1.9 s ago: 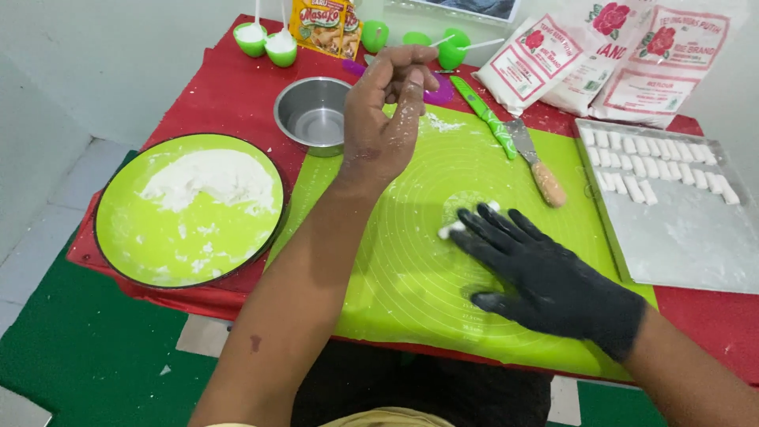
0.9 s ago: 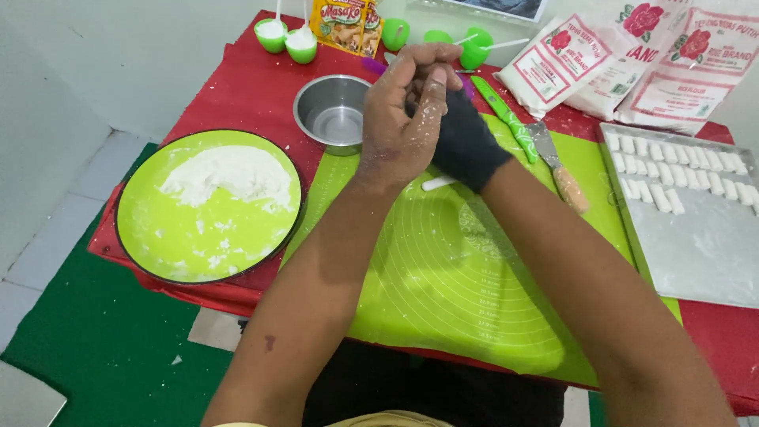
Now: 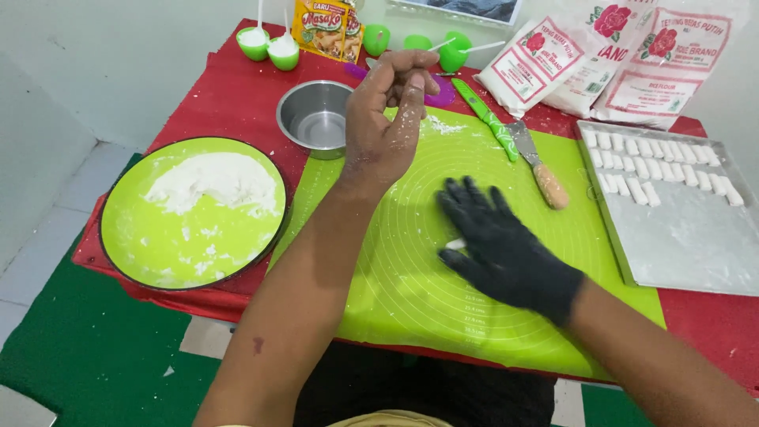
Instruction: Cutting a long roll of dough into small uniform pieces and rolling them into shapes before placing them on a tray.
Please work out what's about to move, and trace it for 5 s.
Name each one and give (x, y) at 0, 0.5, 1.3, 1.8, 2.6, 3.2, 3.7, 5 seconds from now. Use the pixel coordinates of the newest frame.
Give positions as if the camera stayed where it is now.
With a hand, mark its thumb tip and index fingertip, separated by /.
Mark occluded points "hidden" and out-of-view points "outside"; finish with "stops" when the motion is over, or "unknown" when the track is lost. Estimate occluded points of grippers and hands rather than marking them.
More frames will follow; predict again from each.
long white dough roll: (465, 241) (437, 181) (475, 231) (420, 190) (464, 226) (451, 231) (444, 193) (441, 199)
right hand: (442, 253)/(437, 194) (392, 179)/(384, 136) (492, 283)/(488, 208) (388, 177)/(382, 132) (476, 311)/(458, 233) (449, 220)/(441, 166) (418, 116)/(407, 77) (416, 150)/(410, 112)

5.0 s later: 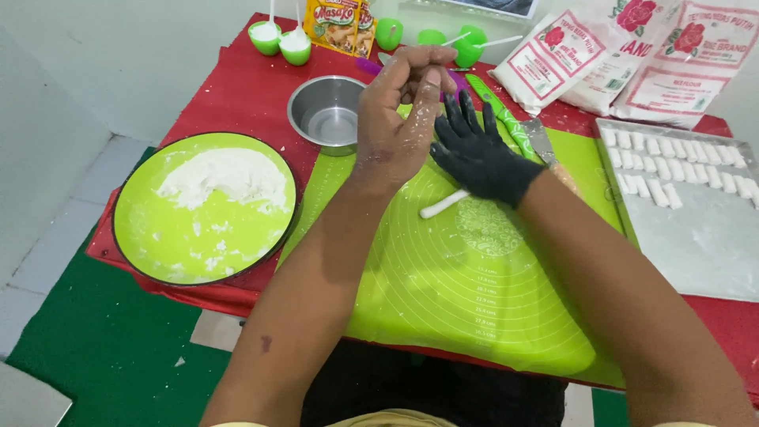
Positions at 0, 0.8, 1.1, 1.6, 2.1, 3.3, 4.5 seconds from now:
metal scraper with wooden handle: (553, 163) (553, 163) (553, 163) (553, 162) (634, 137) (597, 135) (548, 148)
left hand: (434, 73)/(451, 52) (439, 74)/(457, 55) (439, 74)/(457, 54) (477, 112)/(483, 88) (468, 174)/(475, 134) (464, 175)/(467, 150) (467, 177)/(469, 153)
right hand: (430, 148)/(425, 109) (468, 255)/(447, 194) (511, 211)/(504, 150) (548, 182)/(562, 182) (655, 119)/(662, 112) (569, 135)/(578, 130) (529, 157)/(543, 145)

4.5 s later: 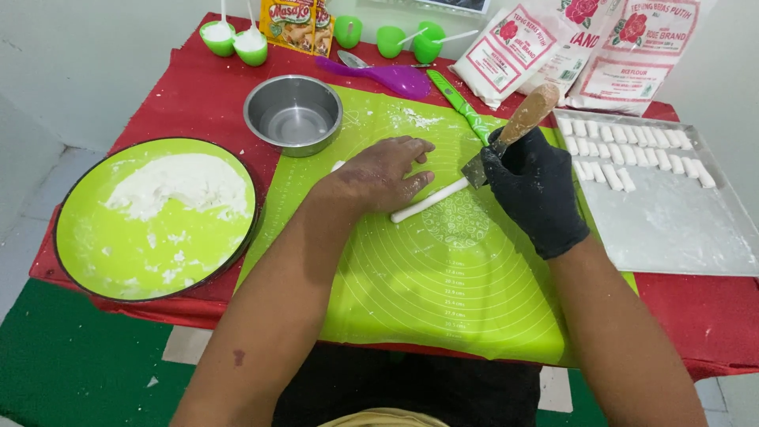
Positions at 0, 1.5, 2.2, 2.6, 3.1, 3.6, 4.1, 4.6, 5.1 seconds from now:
metal scraper with wooden handle: (504, 140) (547, 122) (574, 114) (505, 140) (429, 175) (427, 177) (408, 186) (403, 203) (529, 123)
small white dough bit: hidden hidden hidden hidden (395, 218) (395, 218) (392, 218) (374, 220) (400, 175)
left hand: (428, 172)/(430, 148) (428, 171)/(430, 149) (417, 166)/(431, 149) (413, 157)/(427, 138) (404, 85)/(415, 68) (397, 74)/(413, 57) (401, 76)/(417, 58) (400, 75)/(416, 56) (448, 141)/(438, 105)
right hand: (487, 150)/(500, 137) (522, 132)/(534, 124) (545, 122)/(544, 121) (467, 154)/(468, 158) (416, 178)/(417, 187) (414, 184)/(417, 194) (396, 191)/(399, 204) (387, 212)/(387, 208) (495, 122)/(498, 125)

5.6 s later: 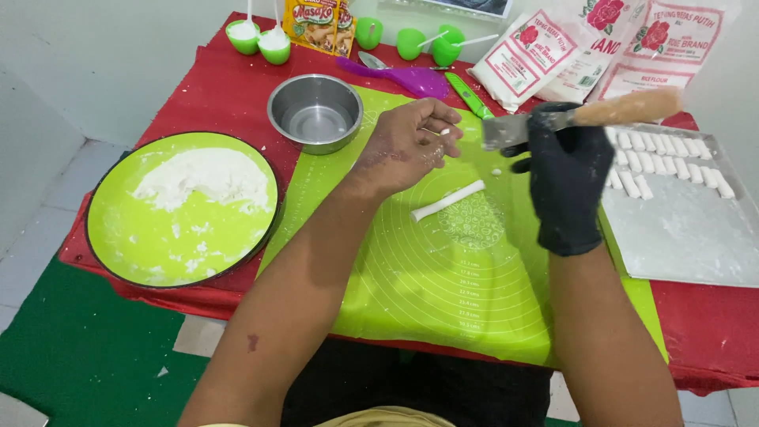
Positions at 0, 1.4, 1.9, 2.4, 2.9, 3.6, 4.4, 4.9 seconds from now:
metal scraper with wooden handle: (572, 119) (510, 130) (530, 122) (546, 119) (553, 116) (541, 120) (519, 147) (471, 170)
small white dough bit: (496, 172) (458, 172) (450, 171) (448, 160) (446, 148) (356, 174) (219, 214) (219, 214)
small white dough bit: (445, 132) (443, 156) (436, 151) hidden hidden hidden (254, 230) (254, 230)
left hand: (449, 140)/(458, 122) (452, 127)/(437, 143) (450, 155)/(442, 143) (445, 170)/(459, 170) (453, 152)/(464, 148) (224, 184)/(221, 176) (477, 121)/(485, 109) (428, 105)/(435, 96)
right hand: (534, 108)/(542, 113) (482, 141)/(489, 139) (501, 129)/(507, 126) (513, 121)/(519, 116) (517, 119)/(526, 112) (514, 127)/(518, 123) (493, 150)/(496, 147) (457, 169)/(455, 179)

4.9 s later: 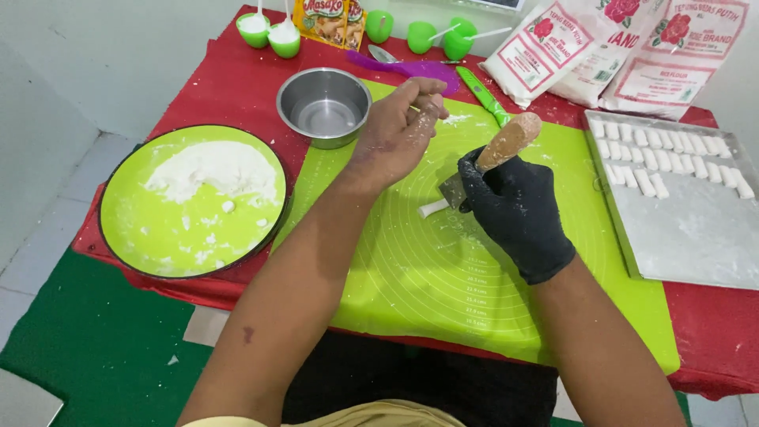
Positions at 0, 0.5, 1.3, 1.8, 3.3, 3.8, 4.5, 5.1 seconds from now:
metal scraper with wooden handle: (480, 166) (478, 165) (468, 172) (469, 170) (503, 153) (497, 157) (494, 159) (551, 131)
left hand: (437, 99)/(445, 90) (439, 108)/(445, 96) (432, 107)/(443, 100) (433, 105)/(444, 100) (435, 107)/(447, 103) (435, 107)/(446, 104) (434, 106)/(445, 103) (437, 120)/(451, 108)
right hand: (466, 164)/(464, 175) (466, 164)/(466, 176) (456, 173)/(459, 181) (456, 169)/(460, 179) (488, 149)/(490, 158) (484, 156)/(481, 165) (486, 160)/(482, 166) (528, 127)/(530, 134)

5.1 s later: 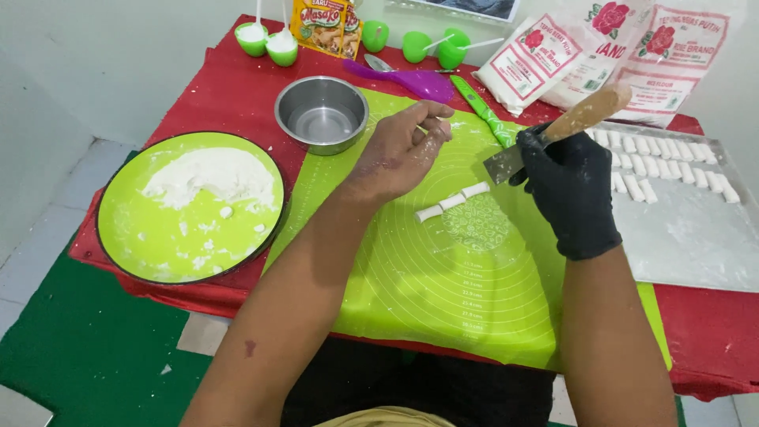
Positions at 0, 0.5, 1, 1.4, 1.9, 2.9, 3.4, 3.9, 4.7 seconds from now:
metal scraper with wooden handle: (546, 138) (554, 147) (551, 146) (541, 149) (530, 153) (524, 153) (537, 140) (535, 138) (546, 166)
short white dough stick: (476, 190) (476, 190) (476, 190) (476, 190) (476, 186) (475, 182) (493, 149) (481, 138) (488, 136)
left hand: (434, 127)/(448, 116) (464, 158)/(463, 132) (464, 160)/(462, 130) (463, 163)/(462, 131) (465, 161)/(464, 132) (473, 158)/(468, 125) (481, 154)/(465, 103) (487, 164)/(465, 96) (489, 158)/(467, 97)
right hand: (523, 134)/(525, 141) (519, 148)/(533, 152) (520, 145)/(531, 146) (508, 153)/(518, 155) (497, 157)/(506, 160) (497, 156)/(504, 160) (518, 134)/(518, 139) (532, 131)/(528, 132) (561, 187)/(559, 161)

